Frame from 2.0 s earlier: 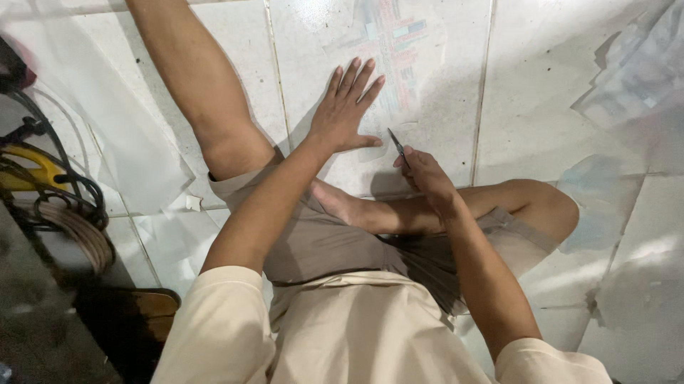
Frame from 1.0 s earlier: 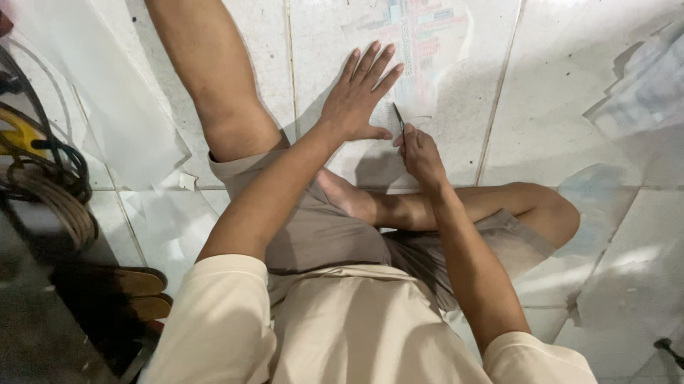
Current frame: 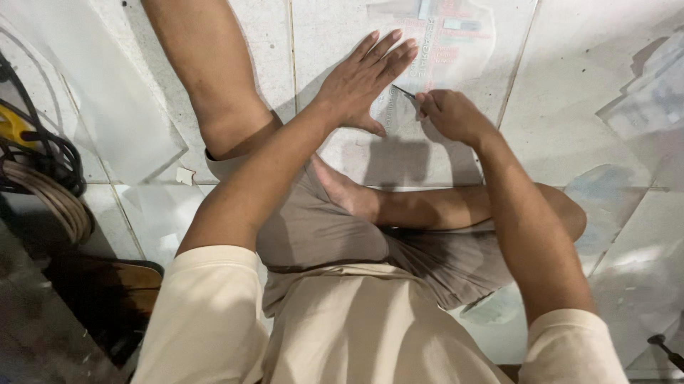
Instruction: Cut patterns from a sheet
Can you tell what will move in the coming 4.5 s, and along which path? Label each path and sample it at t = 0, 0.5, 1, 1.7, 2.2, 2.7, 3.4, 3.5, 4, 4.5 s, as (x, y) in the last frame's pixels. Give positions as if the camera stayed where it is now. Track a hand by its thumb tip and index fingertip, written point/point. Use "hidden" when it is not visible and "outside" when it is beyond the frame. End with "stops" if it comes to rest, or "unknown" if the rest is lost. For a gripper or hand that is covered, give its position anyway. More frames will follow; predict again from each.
blue-handled thread snips: (410, 96) (399, 84) (394, 88) (675, 303) (669, 255) (572, 219) (614, 339) (637, 338) (647, 122) (656, 153)
small printed transparent sheet: (427, 43) (434, 42) (439, 36) (433, 52) (439, 75) (518, 169) (632, 300) (660, 305) hidden hidden
small transparent text cutout: hidden hidden (374, 104) (637, 272) (643, 218) hidden hidden hidden hidden hidden
left hand: (384, 137)/(417, 50) (383, 136)/(422, 49) (365, 135)/(398, 20) (413, 34)/(400, 10) (399, 69)/(396, 66) (480, 160)/(482, 148) (388, 183)/(391, 156) (371, 179)/(364, 150) (371, 174)/(362, 146) (373, 163)/(369, 140)
right hand: (418, 94)/(421, 120) (391, 80)/(411, 105) (388, 99)/(398, 109) (647, 290)/(648, 302) (668, 251)/(650, 240) (542, 217)/(541, 218) (621, 335)/(608, 329) (638, 335)/(631, 326) (642, 111)/(636, 130) (646, 132)/(642, 136)

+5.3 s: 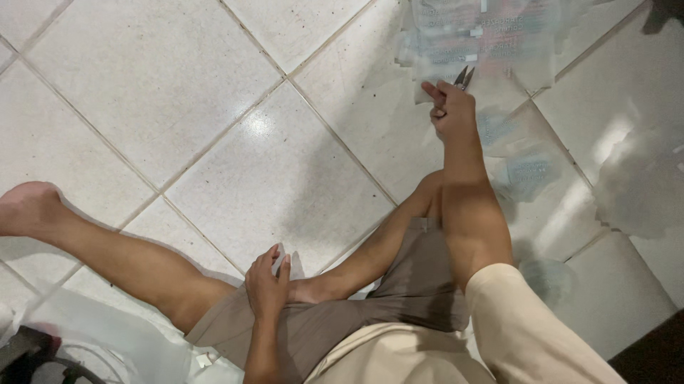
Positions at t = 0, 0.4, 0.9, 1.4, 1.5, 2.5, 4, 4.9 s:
blue-handled thread snips: (462, 82) (449, 80) (479, 60) (397, 161) (391, 184) (375, 171) (324, 193) (312, 181)
large printed transparent sheet: (481, 37) (481, 37) (482, 12) (450, 46) (436, 70) (250, 148) (234, 160) (235, 166)
left hand: (286, 259)/(278, 246) (286, 258)/(278, 246) (285, 258)/(279, 245) (307, 170)/(292, 157) (320, 148)/(300, 135) (214, 210)/(215, 212) (305, 185)/(276, 152) (310, 192)/(275, 153)
right hand: (438, 84)/(441, 88) (428, 75)/(430, 79) (457, 54)/(459, 58) (384, 157)/(386, 154) (378, 182)/(380, 177) (364, 179)/(365, 179) (331, 192)/(329, 207) (318, 183)/(315, 198)

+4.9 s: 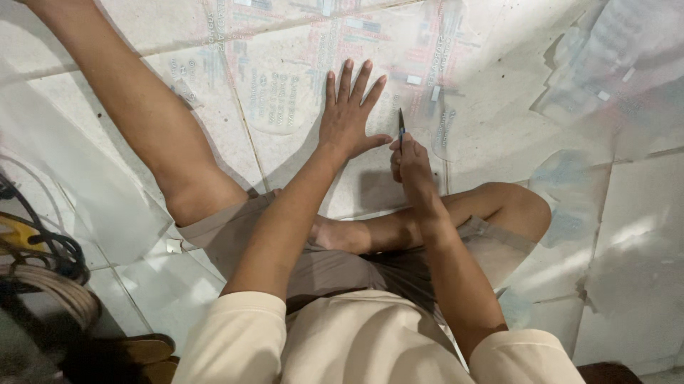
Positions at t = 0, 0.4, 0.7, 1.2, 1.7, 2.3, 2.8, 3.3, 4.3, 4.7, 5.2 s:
blue-handled thread snips: (402, 129) (406, 117) (411, 108) (395, 94) (373, 80) (382, 64) (387, 61) (390, 61) (392, 36) outside (478, 132)
large printed transparent sheet: (324, 62) (322, 62) (324, 61) (320, 59) (312, 57) (311, 51) (309, 47) (304, 45) (302, 44) (307, 48) (322, 54)
printed transparent pattern cutout: hidden hidden hidden hidden hidden hidden hidden hidden hidden (434, 53) (432, 71)
left hand: (392, 139)/(384, 76) (392, 139)/(383, 76) (392, 141)/(384, 76) (393, 140)/(363, 68) (389, 129)/(357, 68) (376, 124)/(357, 67) (368, 96)/(375, 42) (371, 57)/(379, 19) (376, 60)/(377, 16) (378, 60)/(379, 19) (341, 126)/(329, 88)
right hand: (407, 135)/(395, 148) (412, 123)/(401, 138) (418, 109)/(413, 134) (400, 97)/(408, 119) (379, 81)/(369, 103) (389, 66)/(373, 71) (395, 60)/(380, 78) (397, 61)/(381, 78) (401, 37)/(386, 58) outside/(488, 23) (450, 141)/(464, 147)

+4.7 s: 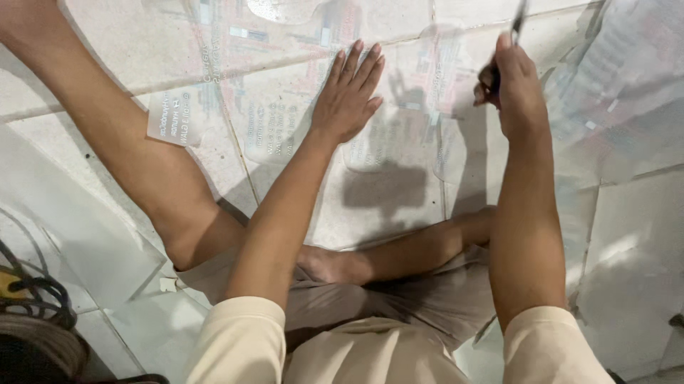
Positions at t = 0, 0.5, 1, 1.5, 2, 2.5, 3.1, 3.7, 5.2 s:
blue-handled thread snips: (514, 32) (478, 162) (543, 145) (346, 196) (327, 173) (321, 166) (317, 133) (296, 118) (314, 24)
large printed transparent sheet: (310, 85) (326, 92) (290, 91) (273, 98) (272, 98) (266, 100) (261, 94) (253, 95) (227, 107)
printed transparent pattern cutout: (440, 96) (432, 102) (487, 93) (490, 84) stops
left hand: (382, 97)/(383, 57) (345, 161)/(334, 125) (298, 142)/(275, 108) (302, 143)/(284, 107) (307, 149)/(282, 102) (310, 159)/(281, 102) (310, 159)/(272, 100) (308, 158)/(262, 101) (309, 158)/(263, 100)
right hand: (503, 36)/(494, 70) (451, 171)/(464, 176) (518, 151)/(534, 156) (352, 189)/(332, 198) (333, 170)/(323, 188) (329, 166)/(320, 184) (323, 129)/(324, 154) (297, 119)/(308, 138) (320, 20)/(315, 52)

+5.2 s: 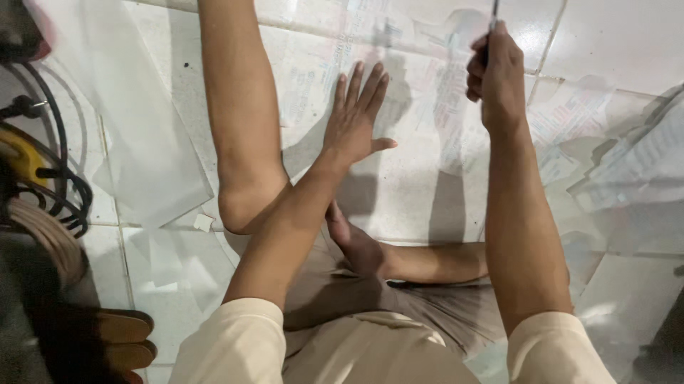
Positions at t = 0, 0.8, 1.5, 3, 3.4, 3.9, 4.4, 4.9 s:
blue-handled thread snips: (493, 26) (494, 133) (388, 169) (389, 143) (386, 136) (379, 126) (388, 99) (453, 102)
large printed transparent sheet: (347, 69) (352, 77) (347, 90) (340, 85) (337, 85) (335, 86) (331, 83) (334, 80)
printed transparent pattern cutout: (454, 85) (519, 70) (510, 81) stops
left hand: (400, 144)/(386, 76) (330, 109)/(327, 73) (363, 122)/(362, 82) (375, 135)/(370, 84) (375, 136)/(370, 83) (380, 139)/(367, 84) (364, 128)/(366, 86) (384, 134)/(379, 84)
right hand: (502, 24)/(476, 50) (491, 144)/(495, 142) (397, 167)/(376, 177) (399, 145)/(384, 162) (395, 138)/(381, 155) (389, 129)/(378, 149) (389, 98)/(379, 102) (448, 104)/(438, 103)

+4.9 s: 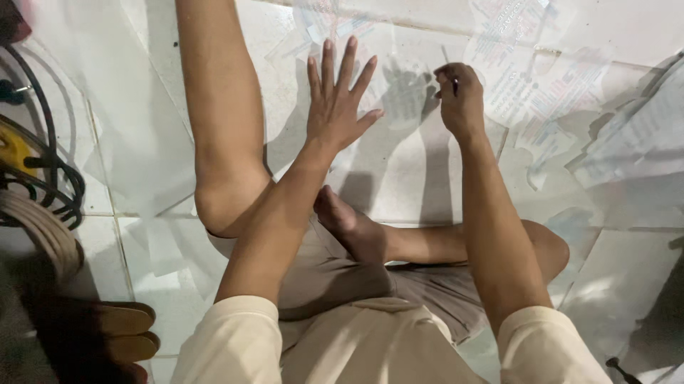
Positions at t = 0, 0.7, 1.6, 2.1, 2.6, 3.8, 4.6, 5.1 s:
blue-handled thread snips: (451, 73) (588, 198) (600, 335) (402, 181) (388, 162) (380, 139) (382, 127) (374, 116)
large printed transparent sheet: (329, 53) (373, 73) (353, 95) (379, 90) (387, 78) (384, 79) (395, 79) (400, 79)
small transparent text cutout: (407, 96) (569, 183) hidden hidden hidden hidden hidden hidden
left hand: (382, 109)/(376, 55) (386, 120)/(366, 67) (345, 131)/(345, 97) (366, 141)/(371, 88) (369, 154)/(383, 90) (366, 152)/(378, 85) (364, 154)/(383, 76) (354, 158)/(385, 74)
right hand: (446, 76)/(436, 75) (573, 185)/(576, 188) (590, 338)/(591, 327) (410, 180)/(392, 191) (397, 162)/(385, 178) (389, 139)/(380, 160) (391, 124)/(384, 146) (377, 111)/(387, 129)

